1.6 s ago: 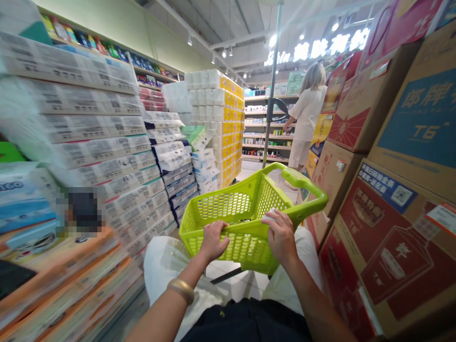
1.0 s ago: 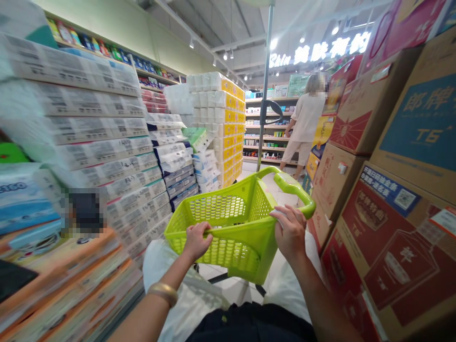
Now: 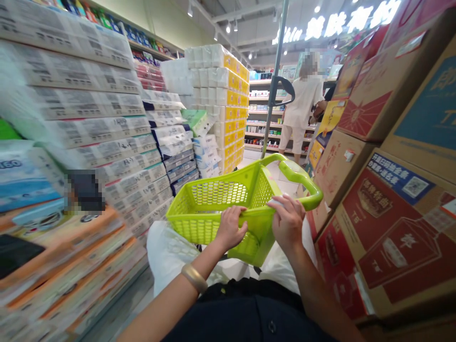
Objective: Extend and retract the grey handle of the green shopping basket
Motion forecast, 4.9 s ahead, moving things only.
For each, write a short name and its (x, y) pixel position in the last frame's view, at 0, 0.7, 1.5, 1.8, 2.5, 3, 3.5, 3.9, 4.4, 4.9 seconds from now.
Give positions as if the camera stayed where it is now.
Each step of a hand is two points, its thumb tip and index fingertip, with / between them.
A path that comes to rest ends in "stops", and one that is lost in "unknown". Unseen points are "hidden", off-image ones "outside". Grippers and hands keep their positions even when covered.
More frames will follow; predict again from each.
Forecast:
white wipe: (273, 203) (292, 198) (261, 208) (290, 197) (267, 206) (268, 205) (267, 205) (287, 198) stops
right hand: (279, 210)/(267, 205) (296, 205)/(285, 199) (266, 214)/(254, 213) (294, 204)/(282, 199) (273, 211)/(262, 209) (274, 211)/(262, 209) (272, 211)/(261, 209) (290, 206)/(279, 201) stops

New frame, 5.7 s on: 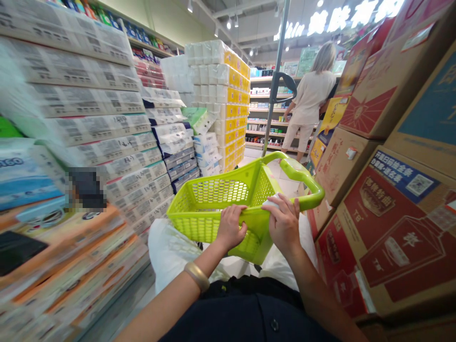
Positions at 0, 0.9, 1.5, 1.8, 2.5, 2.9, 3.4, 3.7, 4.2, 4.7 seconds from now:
white wipe: (269, 203) (288, 195) (277, 200) (278, 199) (280, 198) (283, 197) (288, 196) (294, 195) (304, 192) (312, 194)
right hand: (274, 211)/(261, 208) (291, 204)/(279, 200) (282, 208)/(270, 204) (283, 207)/(271, 204) (284, 208)/(272, 203) (287, 207)/(275, 202) (289, 206)/(278, 202) (295, 203)/(285, 199) (304, 198)/(295, 194) (313, 197)/(305, 191)

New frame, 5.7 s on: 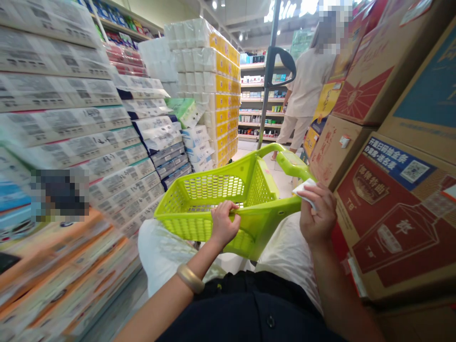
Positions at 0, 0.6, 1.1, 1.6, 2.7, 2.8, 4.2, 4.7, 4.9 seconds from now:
green shopping basket cart: (229, 198) (231, 192) (233, 189) (236, 187) (223, 184) (221, 185) (209, 189) stops
white wipe: (304, 190) (298, 184) (290, 187) (289, 190) (245, 200) (258, 196) (248, 195) (244, 204) (233, 210)
left hand: (235, 215)/(237, 213) (232, 206)/(233, 204) (227, 197)/(227, 199) (269, 203)/(275, 190) (244, 213)/(237, 196) (244, 216)/(237, 198) (237, 221)/(228, 205) stops
right hand: (305, 198)/(298, 194) (298, 186)/(290, 182) (289, 188)/(281, 185) (288, 189)/(281, 185) (246, 208)/(241, 203) (257, 203)/(253, 199) (252, 201)/(241, 196) (246, 203)/(236, 201) (236, 210)/(227, 209)

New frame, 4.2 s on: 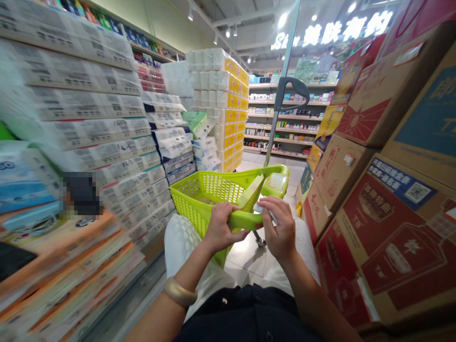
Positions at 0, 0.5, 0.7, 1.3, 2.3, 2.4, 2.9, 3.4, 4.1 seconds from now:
white wipe: (262, 205) (258, 213) (248, 218) (258, 212) (261, 206) (249, 221) (253, 214) (252, 215) (267, 205)
right hand: (266, 211)/(256, 206) (260, 213)/(250, 211) (251, 219)/(243, 217) (258, 212)/(250, 210) (264, 214)/(254, 209) (252, 222)/(242, 219) (258, 222)/(248, 217) (258, 226)/(247, 220) (273, 214)/(265, 206)

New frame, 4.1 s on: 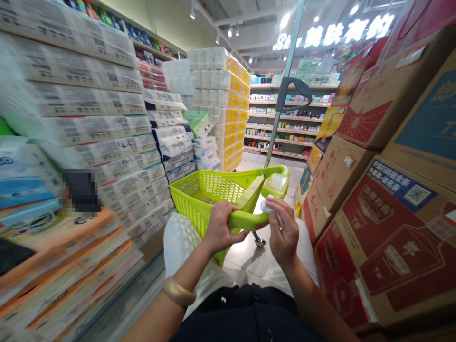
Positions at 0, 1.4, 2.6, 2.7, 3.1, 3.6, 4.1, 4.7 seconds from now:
green shopping basket cart: (225, 197) (225, 196) (227, 197) (228, 197) (234, 199) (236, 197) (236, 187) (237, 180)
white wipe: (267, 205) (239, 217) (257, 215) (266, 205) (256, 209) (246, 201) (247, 183) (248, 173)
left hand: (248, 231)/(240, 214) (243, 228)/(240, 216) (239, 212)/(240, 217) (238, 211)/(239, 218) (227, 205)/(229, 219) (214, 191)/(216, 209) (251, 203)/(241, 197) (238, 191)/(232, 186)
right hand: (273, 214)/(265, 205) (244, 224)/(230, 220) (261, 222)/(251, 214) (269, 215)/(259, 207) (262, 216)/(251, 209) (253, 208)/(242, 202) (252, 187)/(244, 184) (252, 172)/(245, 171)

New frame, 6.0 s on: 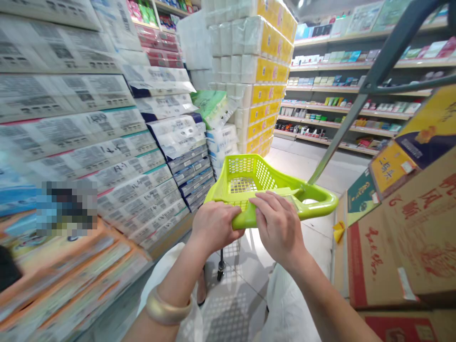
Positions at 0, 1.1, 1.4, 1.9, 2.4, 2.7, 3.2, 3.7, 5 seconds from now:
green shopping basket cart: (255, 188) (228, 189) (234, 203) (220, 256) (207, 299) (207, 307) (213, 309) (208, 329) (211, 332)
white wipe: hidden hidden (232, 214) (266, 266) (261, 331) (229, 290) (224, 311) (218, 336) outside
left hand: (241, 228)/(236, 222) (221, 230)/(217, 222) (220, 238)/(215, 229) (200, 285)/(196, 263) (181, 336)/(178, 301) (183, 341)/(181, 306) outside/(181, 320) outside/(180, 326) outside
right hand: (259, 210)/(248, 201) (240, 212)/(230, 204) (239, 221)/(228, 212) (218, 268)/(207, 255) (199, 326)/(187, 306) (230, 303)/(222, 277) (229, 289)/(226, 292) outside/(211, 322) outside/(244, 327)

